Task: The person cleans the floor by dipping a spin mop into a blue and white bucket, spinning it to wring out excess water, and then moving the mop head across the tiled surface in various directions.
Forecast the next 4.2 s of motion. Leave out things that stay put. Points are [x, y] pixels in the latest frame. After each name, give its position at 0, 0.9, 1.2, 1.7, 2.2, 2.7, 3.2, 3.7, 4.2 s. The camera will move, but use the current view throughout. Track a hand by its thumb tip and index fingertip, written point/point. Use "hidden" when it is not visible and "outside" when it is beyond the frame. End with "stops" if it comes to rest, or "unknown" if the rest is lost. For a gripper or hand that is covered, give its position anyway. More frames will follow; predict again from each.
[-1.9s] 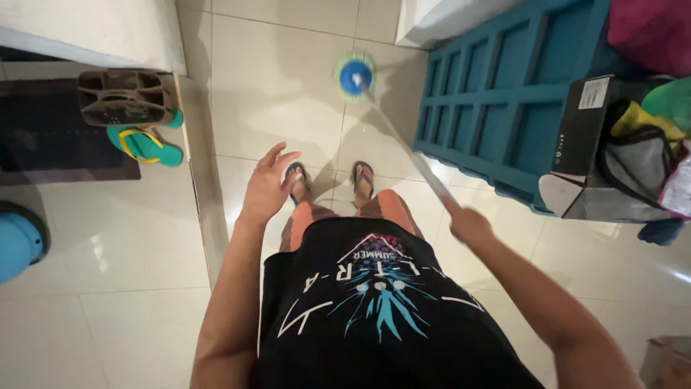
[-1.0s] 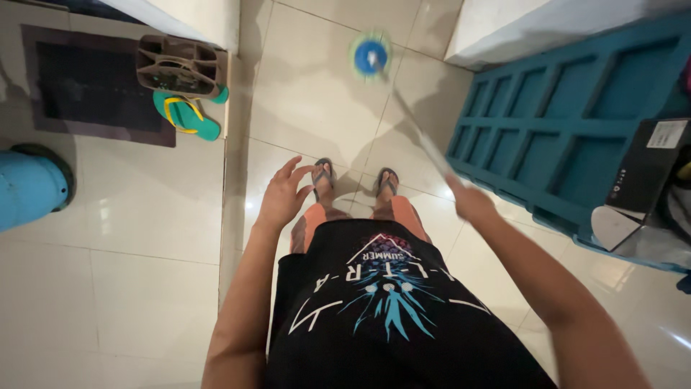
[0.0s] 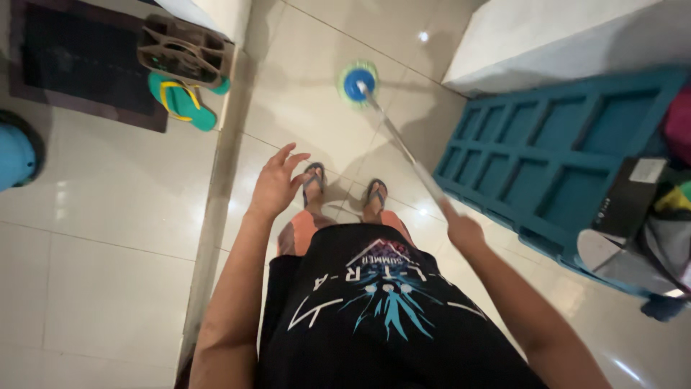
spin mop with blue head and white grip: [404, 148] [423, 137] [439, 214] [440, 172] [421, 245] [465, 173] [453, 225] [431, 156] [405, 191]
left hand: [308, 175]/[306, 156] [339, 165]/[347, 144] [347, 155]/[359, 136] [324, 150]/[336, 132] [372, 168]/[390, 157] [369, 171]/[382, 155] [409, 216]/[417, 198] [370, 242]/[373, 222] [346, 227]/[350, 206]
right hand: [456, 222]/[444, 201] [456, 211]/[455, 195] [448, 301]/[454, 280] [428, 242]/[439, 228] [402, 324]/[410, 310] [448, 237]/[456, 220] [482, 306]/[475, 279] [463, 222]/[452, 198] [458, 253]/[442, 233]

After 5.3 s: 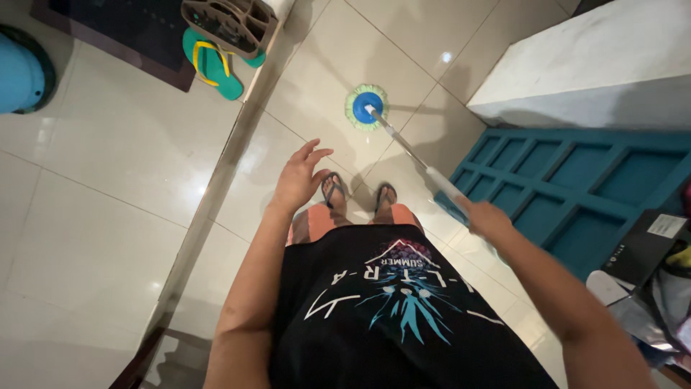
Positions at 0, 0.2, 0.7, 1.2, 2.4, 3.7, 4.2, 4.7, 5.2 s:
spin mop with blue head and white grip: [415, 156] [409, 134] [399, 86] [440, 134] [365, 229] [280, 237] [317, 243] [336, 352] outside
left hand: [327, 173]/[330, 151] [324, 175]/[325, 153] [345, 211]/[340, 191] [373, 221]/[365, 205] [348, 349]/[332, 342] [349, 339]/[331, 344] [370, 346]/[352, 354] outside outside
right hand: [474, 229]/[457, 198] [462, 195]/[445, 171] [462, 137]/[444, 113] [511, 184]/[501, 152] [440, 220]/[412, 213] [251, 227]/[244, 224] [321, 252]/[315, 248] [312, 361]/[314, 358] outside

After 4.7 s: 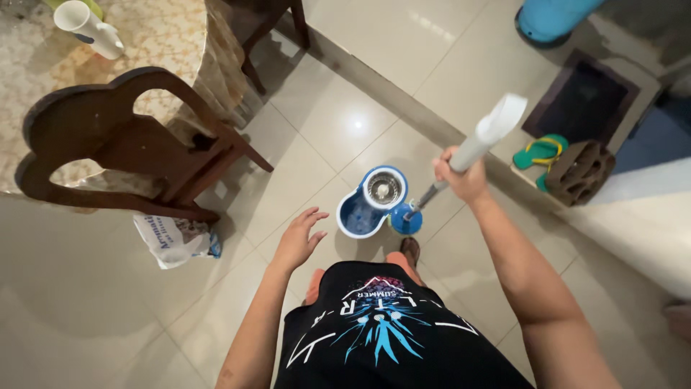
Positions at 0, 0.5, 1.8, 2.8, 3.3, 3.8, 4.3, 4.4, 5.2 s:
spin mop with blue head and white grip: [438, 186] [385, 194] [367, 193] [365, 192] [373, 200] [380, 201] [379, 219] [377, 222] [375, 213]
left hand: [324, 234]/[325, 216] [306, 256]/[307, 238] [332, 248]/[332, 229] [372, 202]/[381, 186] [386, 217]/[391, 210] [386, 221]/[386, 214] [384, 238]/[387, 222] [380, 238]/[384, 228] [381, 236]/[385, 232]
right hand: [438, 163]/[445, 166] [387, 166]/[390, 173] [362, 182]/[370, 182] [353, 186]/[360, 185] [368, 187]/[376, 193] [377, 193]/[387, 198] [378, 220]/[383, 223] [373, 227]/[380, 229] [366, 224]/[375, 224]

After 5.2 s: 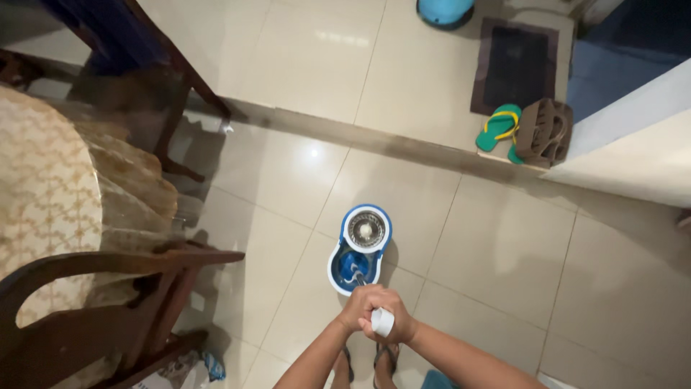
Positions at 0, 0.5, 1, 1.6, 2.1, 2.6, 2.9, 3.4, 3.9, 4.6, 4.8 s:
spin mop with blue head and white grip: [367, 296] [367, 278] [376, 279] [373, 293] [375, 274] [368, 275] [368, 281] [379, 310] [343, 342] outside outside
blue and white mop bucket: [361, 247] [361, 247] [361, 247] [361, 247] [361, 247] [361, 247] [361, 247] [361, 247] [363, 260] [357, 385] outside
left hand: [384, 313]/[386, 307] [381, 293]/[381, 282] [396, 295]/[396, 284] [394, 304]/[389, 295] [396, 286]/[392, 278] [382, 286]/[379, 276] [379, 285]/[380, 276] [388, 323]/[392, 312] [325, 360]/[337, 351] outside outside
right hand: [362, 322]/[372, 318] [365, 290]/[374, 289] [378, 286]/[386, 286] [366, 308]/[377, 310] [374, 286]/[387, 286] [367, 283]/[373, 283] [366, 291]/[371, 289] [376, 335]/[387, 336] [302, 368]/[311, 378] outside outside

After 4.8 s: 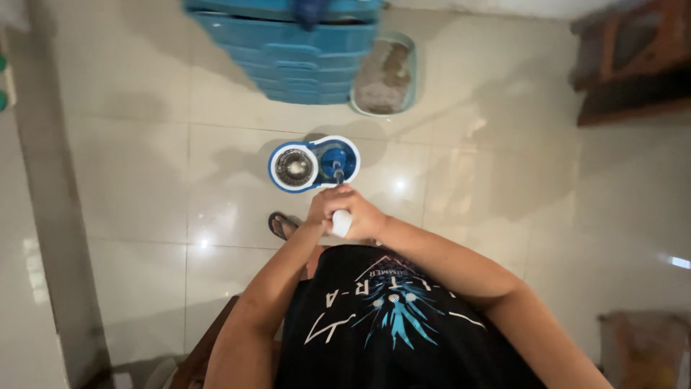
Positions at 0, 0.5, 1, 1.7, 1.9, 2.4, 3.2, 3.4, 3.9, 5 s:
spin mop with blue head and white grip: [340, 190] [453, 178] [523, 167] [520, 156] [509, 155] [486, 160] [535, 161] [516, 164] [492, 159] [510, 173]
blue and white mop bucket: [314, 164] [394, 159] [411, 161] stops
left hand: [347, 203]/[350, 191] [441, 194]/[450, 177] [510, 177]/[522, 167] [504, 173]/[523, 161] [494, 173]/[502, 166] [475, 174]/[484, 167] [517, 176]/[521, 169] [499, 178]/[500, 174] [484, 175]/[485, 169] [484, 178]/[508, 165]
right hand: [326, 226]/[333, 221] [451, 193]/[459, 188] [545, 162]/[549, 169] [538, 153]/[546, 157] [520, 153]/[529, 158] [496, 158]/[504, 161] [537, 164]/[548, 167] [526, 161]/[535, 169] [487, 162]/[496, 162] [519, 184]/[531, 175]

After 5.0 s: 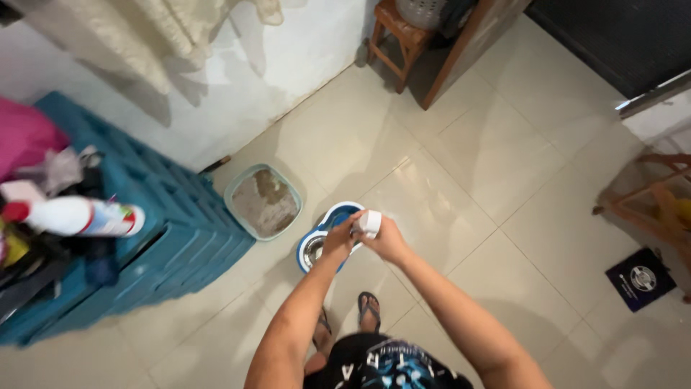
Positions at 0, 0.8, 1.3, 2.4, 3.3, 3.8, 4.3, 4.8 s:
spin mop with blue head and white grip: [357, 226] [347, 230] [312, 261] [299, 280] [316, 256] [321, 262] [318, 261] [319, 254]
left hand: [358, 235]/[362, 213] [350, 232]/[346, 213] [325, 257]/[322, 234] [310, 276]/[310, 256] [328, 266]/[326, 242] [330, 273]/[331, 257] [329, 272]/[328, 255] [328, 263]/[327, 246]
right hand: [356, 239]/[357, 226] [339, 248]/[334, 228] [307, 272]/[300, 253] [285, 302]/[276, 283] [305, 257]/[313, 255] [316, 269]/[321, 268] [306, 268]/[312, 263] [301, 263]/[306, 246]

